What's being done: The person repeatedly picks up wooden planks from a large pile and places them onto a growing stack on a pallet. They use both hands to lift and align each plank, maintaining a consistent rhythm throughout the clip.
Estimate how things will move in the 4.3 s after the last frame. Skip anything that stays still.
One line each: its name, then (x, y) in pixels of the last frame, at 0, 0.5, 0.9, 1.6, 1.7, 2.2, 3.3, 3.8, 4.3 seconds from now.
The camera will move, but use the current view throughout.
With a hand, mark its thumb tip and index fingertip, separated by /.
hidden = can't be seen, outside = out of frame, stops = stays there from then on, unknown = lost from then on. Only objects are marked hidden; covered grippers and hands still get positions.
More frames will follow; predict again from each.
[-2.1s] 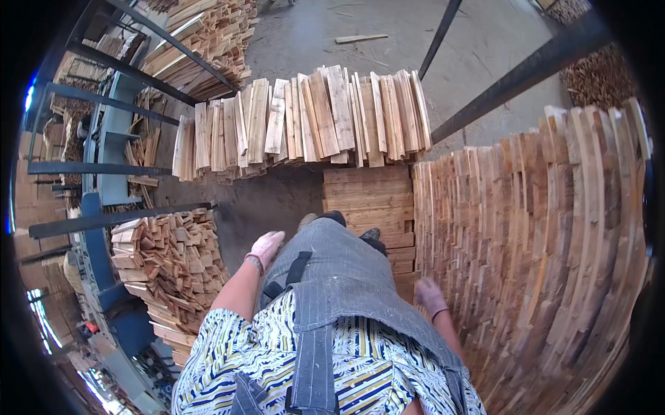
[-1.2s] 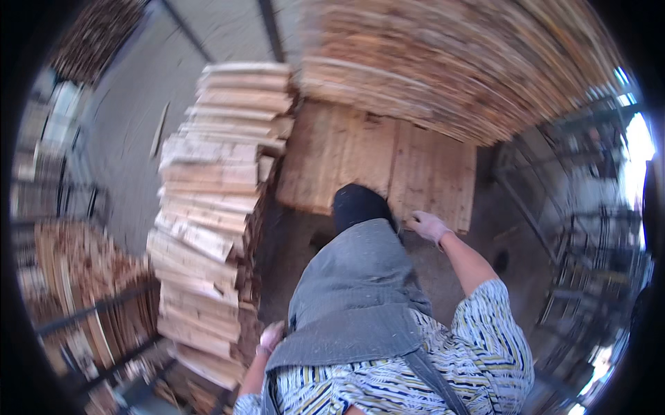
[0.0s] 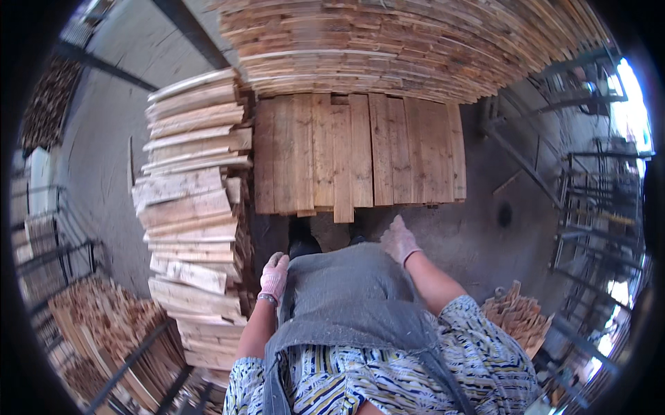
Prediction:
narrow brown plank: (342, 163) (342, 163) (355, 148) (342, 139) stops
pale wooden plank: hidden hidden hidden hidden hidden (183, 163) (196, 128) (291, 175) (353, 134)
reddish wooden plank: hidden hidden hidden hidden hidden hidden (212, 121) (315, 166) (363, 121)
tan wooden plank: hidden hidden hidden hidden hidden hidden (273, 141) (338, 161) (408, 136)
left hand: (285, 256)/(283, 254) (260, 201)/(249, 199) (251, 173)/(248, 177) (285, 189)/(264, 186) (293, 202)/(278, 198) (285, 251)/(281, 246) (263, 167)/(280, 152) (294, 165)/(300, 160) (361, 149)/(342, 125)
right hand: (400, 236)/(398, 230) (364, 232)/(350, 248) (365, 206)/(348, 213) (331, 216)/(338, 208) (312, 211)/(317, 195) (227, 161)/(217, 150) (318, 216)/(324, 151) (325, 181)/(344, 135) (402, 177)/(413, 153)

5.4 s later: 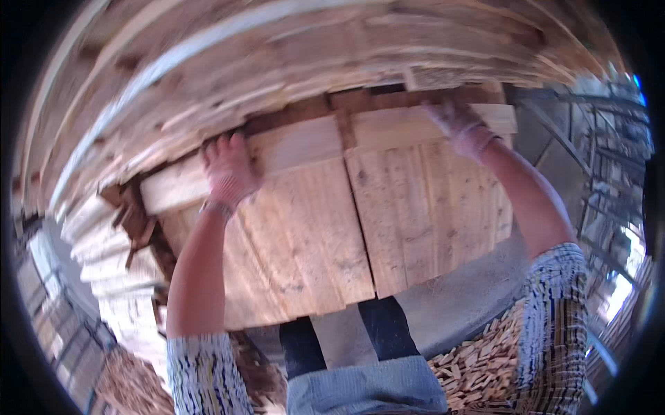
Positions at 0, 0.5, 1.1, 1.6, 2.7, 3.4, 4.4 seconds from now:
pale wooden plank: (244, 161) (285, 253) (243, 407) outside (288, 291) (279, 306) (273, 305)
reddish wooden plank: (249, 156) (234, 159) stops
light wooden plank: (112, 255) (112, 255) (111, 249) (309, 245) (453, 250) (438, 264) hidden
left hand: (254, 167)/(237, 135) (308, 261)/(285, 228) outside/(245, 377) outside/(274, 382) (303, 302)/(295, 275) (329, 327)/(302, 304) (148, 309)/(131, 307)
right hand: (451, 131)/(424, 102) (412, 266)/(408, 234) (171, 263)/(143, 234) (420, 273)/(410, 224) (481, 259)/(477, 229) (382, 297)/(378, 267) (159, 218)/(118, 192)

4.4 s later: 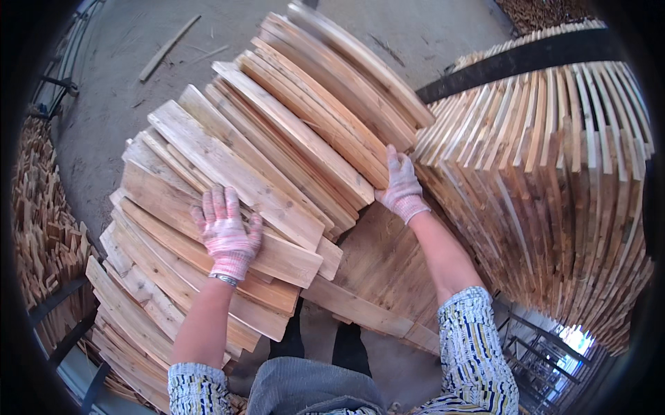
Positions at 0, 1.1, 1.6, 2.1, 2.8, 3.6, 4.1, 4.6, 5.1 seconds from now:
bunch of orange-toned planks: (317, 116) (423, 321) (428, 297) (424, 288) (400, 263) (398, 265) (388, 259) (394, 253) (389, 259)
bunch of knotty planks: (343, 88) (343, 88) (343, 88) (343, 88) (343, 88) (343, 88) (343, 88) (343, 88) (330, 97)
left hand: (253, 215)/(228, 187) (397, 324)/(388, 298) (406, 287)/(388, 255) (398, 280)/(389, 253) (359, 246)/(352, 216) (362, 244)/(355, 214) (355, 232)/(341, 205) (363, 239)/(345, 208) (279, 191)/(257, 158)
right hand: (376, 191)/(391, 144) (401, 346)/(436, 319) (427, 297)/(451, 291) (434, 306)/(457, 305) (416, 291)/(443, 285) (427, 288)/(446, 287) (409, 275)/(429, 273) (412, 277)/(435, 266) (366, 139)/(392, 106)

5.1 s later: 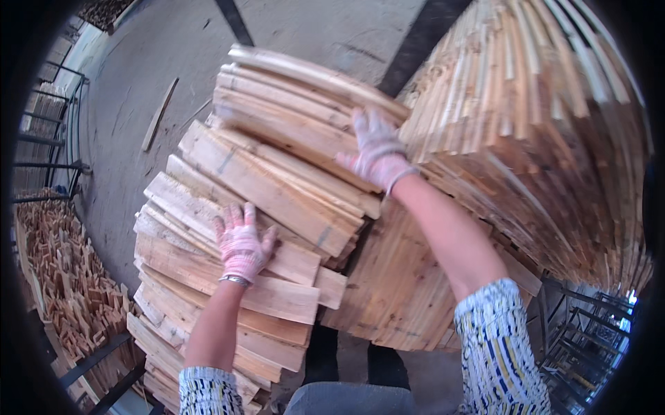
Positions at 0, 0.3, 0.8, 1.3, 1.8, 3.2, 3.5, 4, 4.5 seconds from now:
bunch of orange-toned planks: (400, 280) (400, 280) (400, 280) (400, 280) (400, 280) (400, 280) (407, 268) (408, 267) (406, 272)
bunch of knotty planks: (296, 127) (280, 122) (300, 144) (423, 307) (455, 286) (436, 284) (452, 288) (449, 286) (462, 289)
left hand: (272, 232)/(245, 205) (275, 236)/(247, 210) (275, 233)/(249, 206) (315, 276)/(307, 249) (404, 284)/(387, 238) (387, 264)/(371, 231) (363, 236)/(334, 224) (370, 227)/(341, 211) (378, 236)/(356, 218)
right hand: (342, 158)/(359, 115) (325, 172)/(343, 128) (358, 202)/(370, 177) (424, 363)/(436, 346) (451, 323)/(475, 310) (473, 308)/(488, 303) (478, 298)/(493, 297) (479, 296)/(496, 293) (487, 302)/(501, 300)

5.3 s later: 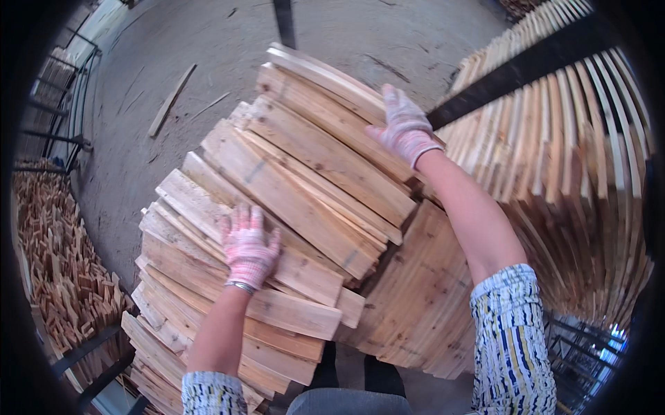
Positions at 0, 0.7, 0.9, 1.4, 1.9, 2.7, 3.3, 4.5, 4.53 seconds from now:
bunch of tan planks: (338, 109) (319, 113) (326, 127) (318, 130) (321, 132) (320, 120) (323, 117) (481, 328) (487, 336)
left hand: (277, 230)/(254, 205) (282, 237)/(259, 209) (282, 236)/(259, 207) (281, 237)/(258, 208) (278, 234)/(257, 205) (280, 237)/(257, 207) (277, 234)/(256, 206) (402, 286)/(396, 255) (417, 294)/(411, 263)
right hand: (374, 127)/(392, 87) (373, 161)/(383, 120) (361, 156)/(378, 110) (354, 180)/(363, 131) (359, 177)/(368, 120) (369, 165)/(373, 124) (363, 155)/(375, 118) (445, 342)/(463, 322) (451, 347)/(466, 326)

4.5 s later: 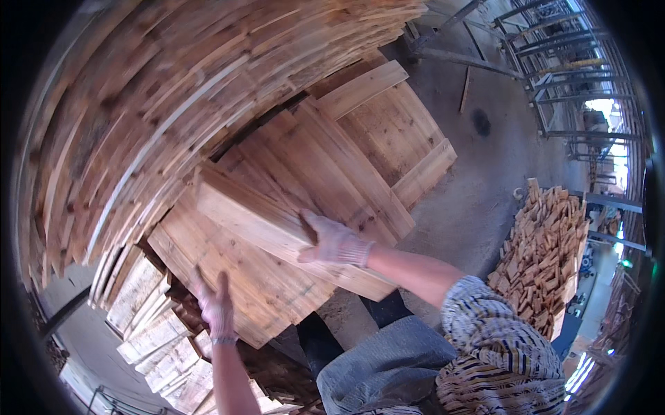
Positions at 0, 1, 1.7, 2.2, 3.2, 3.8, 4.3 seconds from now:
bunch of tan planks: (286, 230) (371, 150) (381, 136) (403, 115) (384, 127) stops
pair of pale planks: (168, 364) (168, 364) (168, 364) (168, 364) (168, 364) (172, 358) (204, 348)
left hand: (223, 273)/(196, 266) (289, 206)/(233, 217) (288, 211)/(231, 218) (282, 210)/(229, 217) (297, 216)/(262, 212) (200, 384)/(215, 390) (198, 379)/(207, 377)
right hand: (304, 259)/(306, 209) (385, 175)/(390, 140) (388, 163)/(394, 125) (409, 122)/(417, 101) (349, 239)/(346, 205) (223, 335)/(191, 333) (294, 311)/(272, 291)

